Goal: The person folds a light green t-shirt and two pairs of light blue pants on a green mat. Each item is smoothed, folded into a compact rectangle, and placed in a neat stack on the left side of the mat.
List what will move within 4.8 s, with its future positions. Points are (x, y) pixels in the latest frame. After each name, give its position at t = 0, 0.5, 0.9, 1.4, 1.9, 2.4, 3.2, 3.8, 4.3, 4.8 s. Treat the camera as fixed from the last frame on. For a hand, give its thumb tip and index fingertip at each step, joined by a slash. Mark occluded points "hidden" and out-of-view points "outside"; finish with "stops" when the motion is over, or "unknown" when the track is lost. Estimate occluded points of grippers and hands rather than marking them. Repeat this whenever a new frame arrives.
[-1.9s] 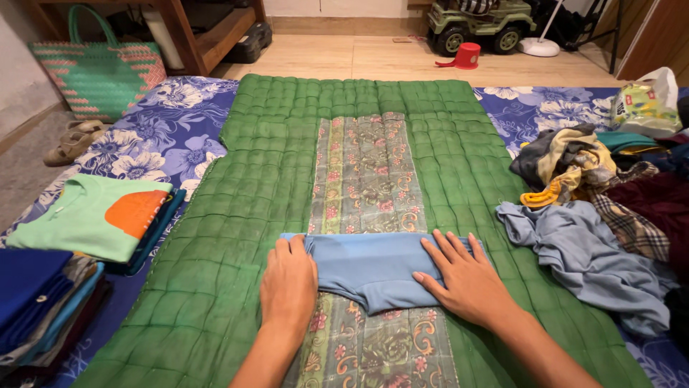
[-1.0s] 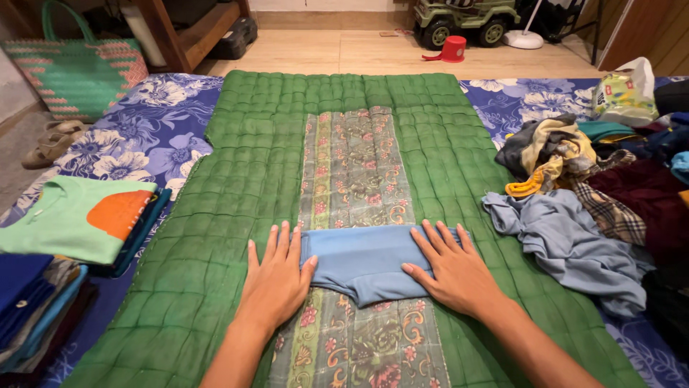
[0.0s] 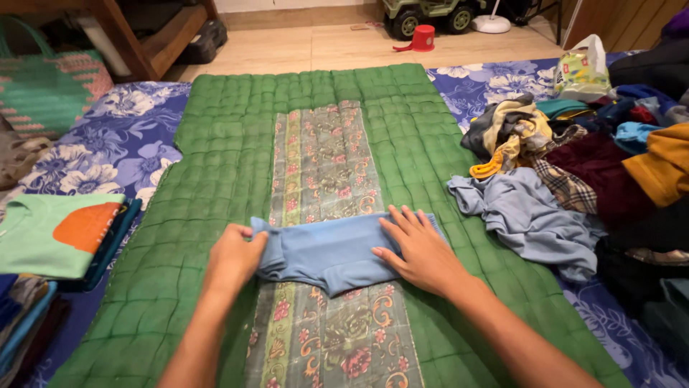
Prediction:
plain light blue pants: (339, 252) (374, 252) (368, 251) (387, 248) (390, 246) (380, 245) (379, 250) (365, 229) (365, 258) (352, 254)
left hand: (265, 233)/(249, 235) (377, 219)/(379, 236) (353, 211)/(366, 210) (386, 255)/(361, 227) (392, 251)/(358, 224) (387, 252)/(368, 222) (353, 246)/(345, 256) (315, 240)/(321, 232) (320, 245)/(316, 263) (311, 242)/(311, 244)
right hand: (377, 249)/(383, 218) (390, 224)/(373, 236) (393, 223)/(386, 230) (424, 224)/(424, 221) (430, 221)/(435, 213) (390, 246)/(390, 217) (420, 235)/(429, 240) (424, 234)/(417, 216) (416, 237)/(415, 255) (385, 249)/(384, 256)

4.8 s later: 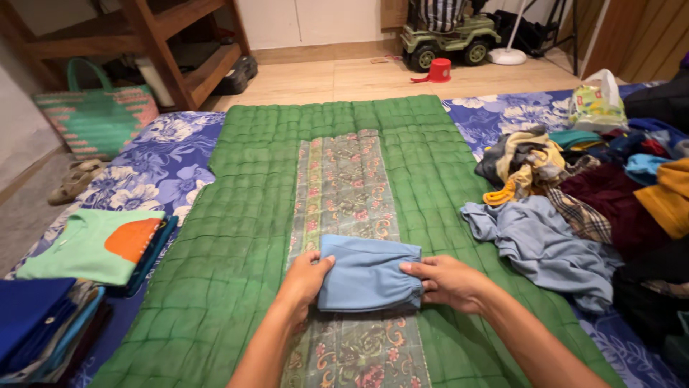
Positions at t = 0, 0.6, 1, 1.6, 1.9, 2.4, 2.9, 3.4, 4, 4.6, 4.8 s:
plain light blue pants: (368, 274) (211, 250) (55, 288) (80, 293) (81, 296) (84, 307) (34, 294) (34, 294) hidden hidden hidden
light blue pants with cartoon patch: (540, 244) (540, 244) (540, 244) (540, 244) (540, 244) (540, 244) (540, 244) (540, 244) (540, 244) (531, 242) (443, 201)
left hand: (333, 258)/(331, 260) (103, 250)/(123, 249) outside outside outside outside (47, 265)/(39, 231) (378, 258)/(379, 222) (404, 269)/(409, 238) (418, 269)/(408, 231) (424, 247)/(406, 218)
right hand: (402, 266)/(400, 273) (198, 261)/(199, 266) outside outside/(11, 310) outside outside (243, 300)/(245, 264) (404, 285)/(411, 245) (463, 238)/(464, 224) (498, 201)/(498, 202) (489, 175)/(478, 181)

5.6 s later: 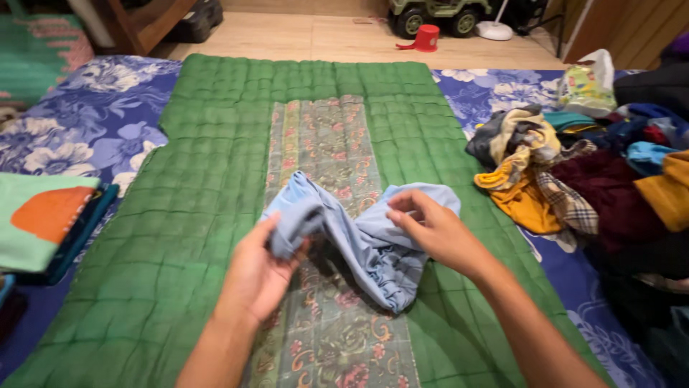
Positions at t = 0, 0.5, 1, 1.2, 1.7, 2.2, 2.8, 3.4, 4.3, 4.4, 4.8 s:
light blue pants with cartoon patch: (361, 239) (348, 231) (353, 227) (349, 225) (346, 226) (348, 225) (352, 259) (353, 250) (361, 269) (355, 271) (353, 265)
left hand: (271, 216)/(288, 215) (204, 210)/(242, 207) (279, 232)/(249, 211) (347, 258)/(347, 235) (365, 297)/(370, 279) (350, 286)/(343, 267) (313, 233)/(333, 235) (345, 267)/(350, 230) (334, 253)/(342, 254) (327, 242)/(347, 247) (335, 254)/(352, 267)
right hand: (392, 218)/(387, 211) (418, 283)/(392, 248) (435, 244)/(436, 204) (425, 226)/(441, 195) (409, 238)/(411, 207) (400, 233)/(412, 220) (383, 228)/(360, 243) (363, 263)/(352, 257) (388, 223)/(369, 222) (372, 253)/(362, 231) (398, 202)/(371, 223)

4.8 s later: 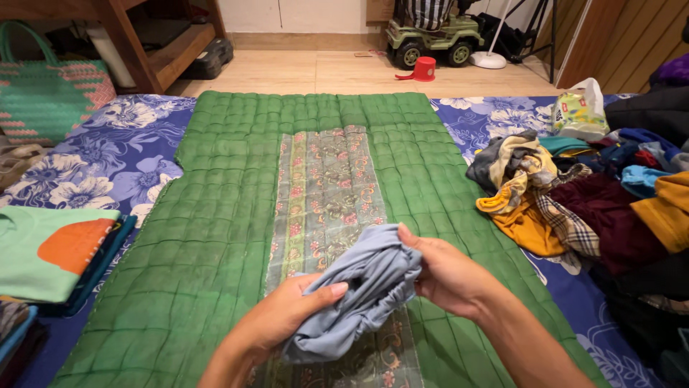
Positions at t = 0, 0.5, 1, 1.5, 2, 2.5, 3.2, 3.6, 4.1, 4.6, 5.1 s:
light blue pants with cartoon patch: (357, 291) (352, 293) (361, 295) (368, 295) (374, 273) (361, 289) (368, 288) (364, 266) (361, 278) (355, 281) (369, 287)
left hand: (341, 281)/(357, 293) (312, 252)/(345, 255) (335, 276)/(340, 265) (342, 269)/(333, 264) (300, 255)/(318, 256) (320, 269)/(342, 262) (342, 272)/(325, 254) (315, 259)/(314, 253) (317, 258)/(325, 254) (323, 259)/(320, 252) (321, 255)/(344, 248)
right hand: (400, 229)/(375, 249) (373, 268)/(356, 273) (400, 254)/(378, 257) (387, 258)/(370, 262) (407, 240)/(397, 243) (371, 278)/(377, 266) (393, 239)/(387, 245) (402, 222)/(386, 226) (368, 257)/(382, 244) (391, 238)/(374, 243) (397, 234)/(377, 243)

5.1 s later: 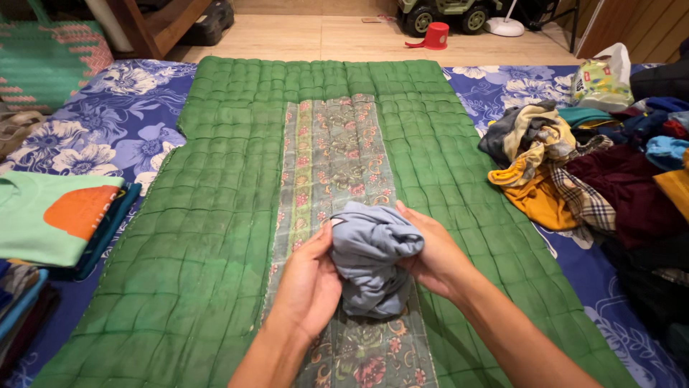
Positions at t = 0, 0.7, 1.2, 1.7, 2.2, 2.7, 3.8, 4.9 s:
light blue pants with cartoon patch: (372, 257) (363, 251) (361, 264) (358, 256) (349, 251) (319, 221) (325, 233) (348, 239)
left hand: (324, 224)/(348, 217) (304, 214)/(307, 216) (351, 230)/(338, 229) (327, 224)/(343, 228) (303, 205)/(313, 205) (154, 194)/(169, 179) (354, 279)/(354, 271) (388, 275)/(379, 262)
right hand: (403, 203)/(382, 212) (427, 183)/(415, 194) (396, 211)/(382, 203) (394, 209)/(370, 214) (408, 202)/(391, 222) (411, 203)/(390, 208) (342, 308)/(310, 271) (434, 194)/(410, 204)

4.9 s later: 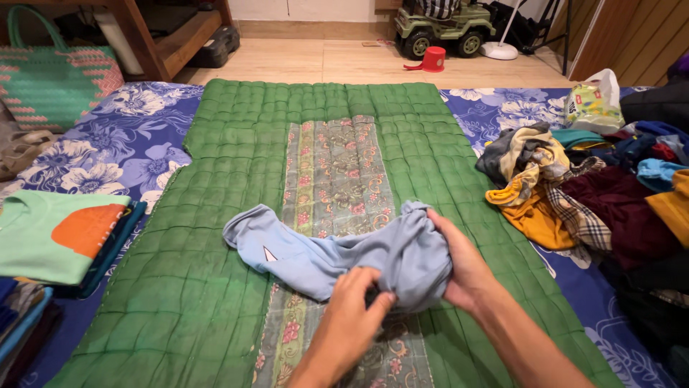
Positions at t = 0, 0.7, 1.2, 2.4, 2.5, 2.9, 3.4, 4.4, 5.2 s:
light blue pants with cartoon patch: (350, 257) (342, 274) (347, 264) (344, 275) (343, 274) (342, 273) (334, 267) (321, 267) (357, 258)
left hand: (388, 292)/(380, 279) (333, 247)/(335, 255) (337, 246)/(328, 243) (320, 247)/(350, 250) (320, 247)/(351, 249) (303, 239)/(323, 243) (350, 283)/(345, 279) (334, 281)/(347, 268) (231, 221)/(238, 224)
right hand: (433, 214)/(410, 223) (369, 283)/(381, 284) (397, 233)/(375, 237) (376, 273)/(387, 255) (386, 262)/(388, 255) (397, 227)/(378, 236) (376, 248)/(356, 249) (356, 299)/(364, 281) (446, 222)/(439, 220)

